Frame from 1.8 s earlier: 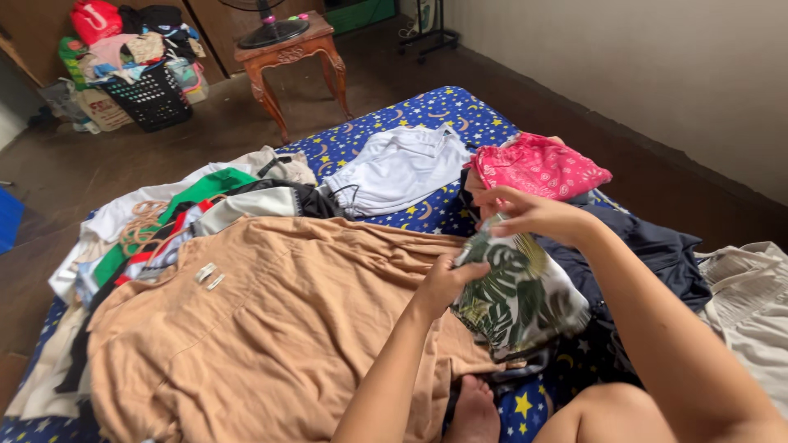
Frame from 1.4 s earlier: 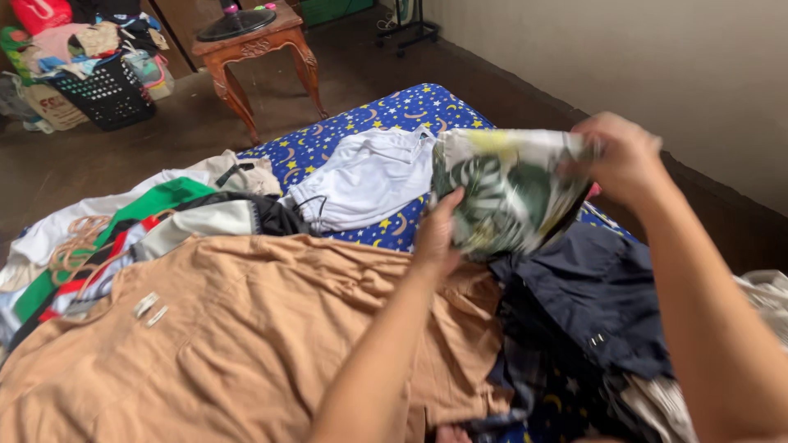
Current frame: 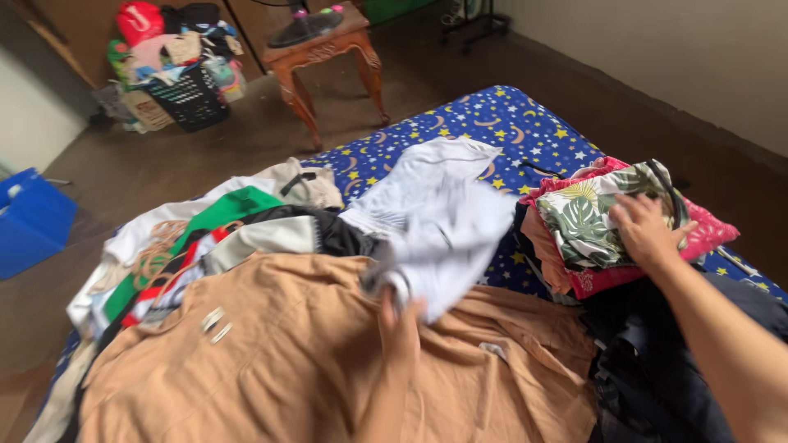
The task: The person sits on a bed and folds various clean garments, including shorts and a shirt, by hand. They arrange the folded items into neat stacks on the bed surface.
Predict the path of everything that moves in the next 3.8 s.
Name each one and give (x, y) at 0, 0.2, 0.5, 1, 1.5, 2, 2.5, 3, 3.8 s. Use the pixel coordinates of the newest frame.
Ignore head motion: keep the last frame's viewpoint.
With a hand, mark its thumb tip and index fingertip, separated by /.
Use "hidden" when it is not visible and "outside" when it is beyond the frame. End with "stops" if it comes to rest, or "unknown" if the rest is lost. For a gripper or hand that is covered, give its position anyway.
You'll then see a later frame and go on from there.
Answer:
green leaf-print shorts: (603, 215) (611, 229) (611, 229) (611, 229) (611, 229) (611, 229) (616, 212) (607, 201) (614, 185)
stack of folded pink and peach clothes: (622, 258) (622, 258) (622, 258) (622, 258) (622, 258) (622, 258) (607, 269) (604, 249) (610, 240)
white shorts with teal print: (446, 246) (466, 325) (458, 406) (446, 426) (445, 433) (447, 398) (455, 365) stops
left hand: (417, 299)/(401, 277) (435, 432)/(446, 414) outside outside outside (493, 433)/(473, 400) (489, 401)/(476, 390) stops
right hand: (607, 208)/(613, 191) (512, 333)/(508, 306) outside outside outside/(496, 440) (646, 284)/(619, 292) (628, 231)/(616, 234) (625, 213)/(617, 223) (643, 197)/(619, 190)

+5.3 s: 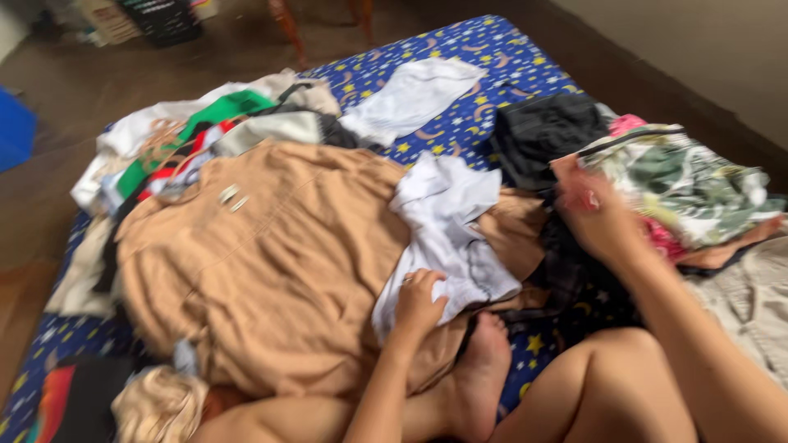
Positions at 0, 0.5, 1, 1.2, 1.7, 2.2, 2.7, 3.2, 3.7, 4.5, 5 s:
white shorts with teal print: (446, 240) (439, 248) (443, 299) (448, 300) (403, 326) (418, 147) (407, 96) (455, 198) (470, 246) (452, 320) (446, 369)
left hand: (453, 300)/(451, 278) (405, 329)/(395, 320) (433, 301)/(436, 289) (453, 300)/(456, 287) (405, 311)/(406, 298) (329, 197)/(327, 194) (323, 216)/(312, 188) (347, 242)/(330, 216) (383, 260)/(358, 226) (360, 231)/(349, 225) (390, 358)/(386, 312)
right hand: (565, 206)/(565, 199) (479, 281)/(476, 273) (479, 287)/(484, 244) (465, 283)/(472, 245) (470, 287)/(471, 256) (535, 207)/(533, 185) (526, 200)/(526, 180) (528, 150)/(533, 138) (554, 239)/(556, 214) (515, 211)/(517, 196) (491, 314)/(496, 283)

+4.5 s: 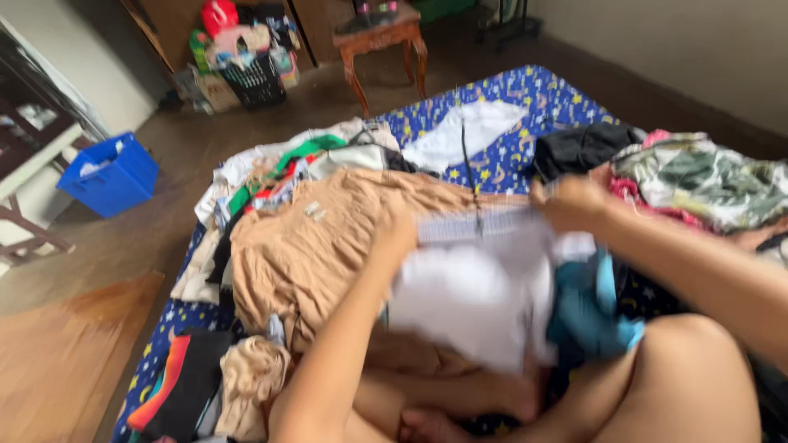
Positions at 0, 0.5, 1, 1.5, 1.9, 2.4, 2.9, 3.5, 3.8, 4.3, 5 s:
white shorts with teal print: (492, 289) (490, 346) (489, 347) (501, 345) (488, 338) (507, 299) (450, 296) (492, 244) (466, 162) (478, 310) (462, 283)
left hand: (419, 212)/(410, 212) (439, 333)/(437, 295) (469, 338)/(475, 312) (456, 308)/(444, 306) (452, 285)/(452, 278) (427, 259)/(422, 246) (400, 204)/(408, 184) (385, 187)/(401, 180) (399, 131)/(380, 117) (451, 388)/(461, 369) (415, 312)/(414, 323)
right hand: (545, 200)/(547, 189) (530, 299)/(534, 272) (500, 303)/(497, 282) (543, 279)/(546, 280) (495, 308)/(498, 300) (560, 228)/(550, 192) (504, 242)/(472, 254) (483, 143)/(457, 93) (476, 71)/(474, 44) (546, 352)/(525, 336) (511, 269)/(524, 265)

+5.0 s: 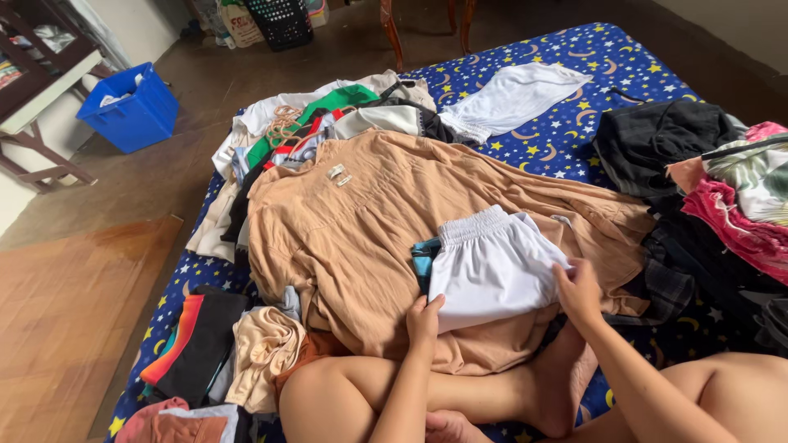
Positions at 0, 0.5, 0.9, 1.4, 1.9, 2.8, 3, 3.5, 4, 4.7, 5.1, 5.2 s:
white shorts with teal print: (492, 268) (492, 283) (531, 218) (693, 98) (687, 127) stops
blue and white striped shorts: (515, 100) (515, 100) (515, 100) (515, 100) (515, 100) (518, 87) (523, 162) (543, 241) (516, 286) (506, 294) (508, 207) (507, 221)
left hand: (441, 297)/(437, 308) (443, 321)/(441, 323) (482, 223)/(493, 216) (633, 116)/(622, 117) (555, 139)/(558, 134) (482, 157)/(455, 138) (506, 189)/(488, 169) (545, 303)/(536, 278) (513, 269)/(509, 245) (479, 227)/(477, 204) (461, 200)/(461, 176) (463, 238)/(465, 220)
right hand: (555, 265)/(570, 261) (521, 281)/(513, 281) (567, 169)/(560, 171) (746, 83)/(740, 85) (586, 118)/(591, 100) (532, 130)/(530, 121) (533, 216)/(535, 198) (560, 253)/(566, 243) (581, 297)/(573, 271) (584, 319)/(569, 304) (597, 218)/(591, 203) (604, 218)/(598, 207)

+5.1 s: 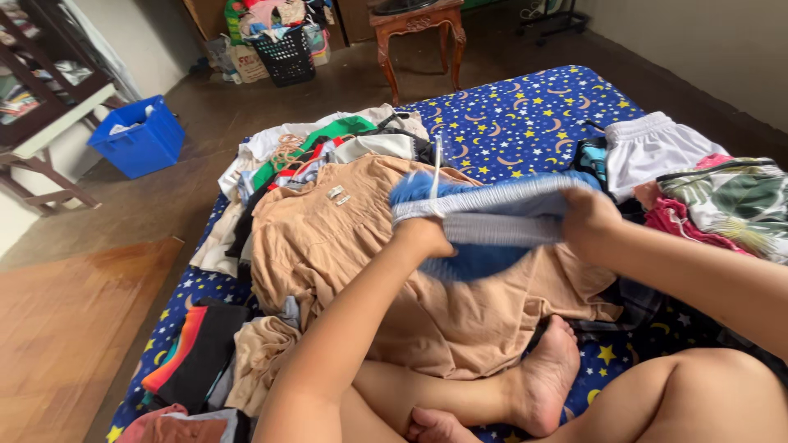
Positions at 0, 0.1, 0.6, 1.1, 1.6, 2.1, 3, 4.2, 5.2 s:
blue and white striped shorts: (490, 224) (491, 238) (513, 234) (520, 243) (528, 271) (519, 253) (498, 304) (521, 293) (458, 318)
left hand: (445, 216)/(444, 195) (448, 253)/(451, 236) (439, 249)/(441, 236) (456, 264)/(448, 250) (433, 263)/(435, 240) (455, 217)/(433, 219) (470, 262)/(455, 269) (492, 330)/(500, 321) (450, 171)/(444, 137)
right hand: (571, 232)/(565, 219) (578, 233)/(572, 223) (586, 234)/(585, 226) (583, 254)/(583, 234) (594, 200)/(593, 188) (577, 246)/(589, 221) (524, 312)/(548, 293) (584, 326)/(584, 318) (532, 216)/(513, 224)

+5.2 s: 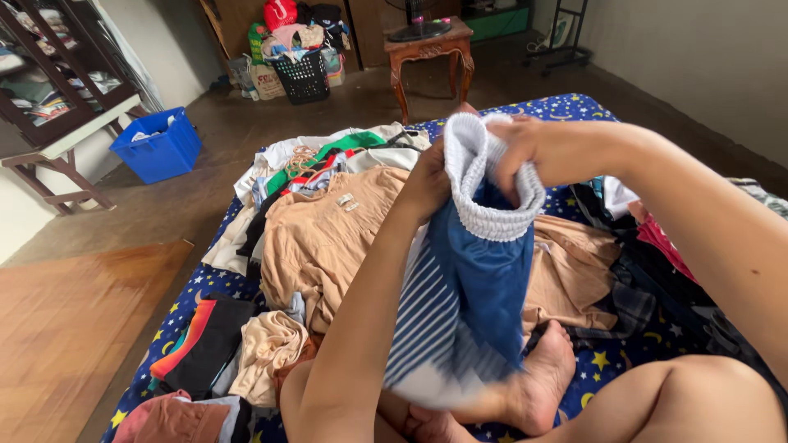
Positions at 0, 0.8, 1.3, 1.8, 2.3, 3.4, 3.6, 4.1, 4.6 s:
blue and white striped shorts: (474, 265) (541, 205) (501, 158) (518, 275) (508, 262) (581, 233) (581, 149) (667, 97) (627, 125)
left hand: (466, 154)/(461, 125) (454, 213)/(462, 197) (446, 151)/(434, 133) (468, 334)/(479, 322) (467, 279)/(458, 284) (523, 221)/(527, 206) (552, 144)/(556, 138) (613, 102)/(613, 115) (500, 222)/(498, 216)
right hand: (537, 195)/(520, 203) (547, 126)/(542, 90) (541, 110)/(541, 85) (575, 315)/(562, 300) (552, 268)/(571, 260) (569, 182)/(552, 177) (641, 160)/(621, 157) (726, 50)/(736, 41) (562, 154)/(571, 134)

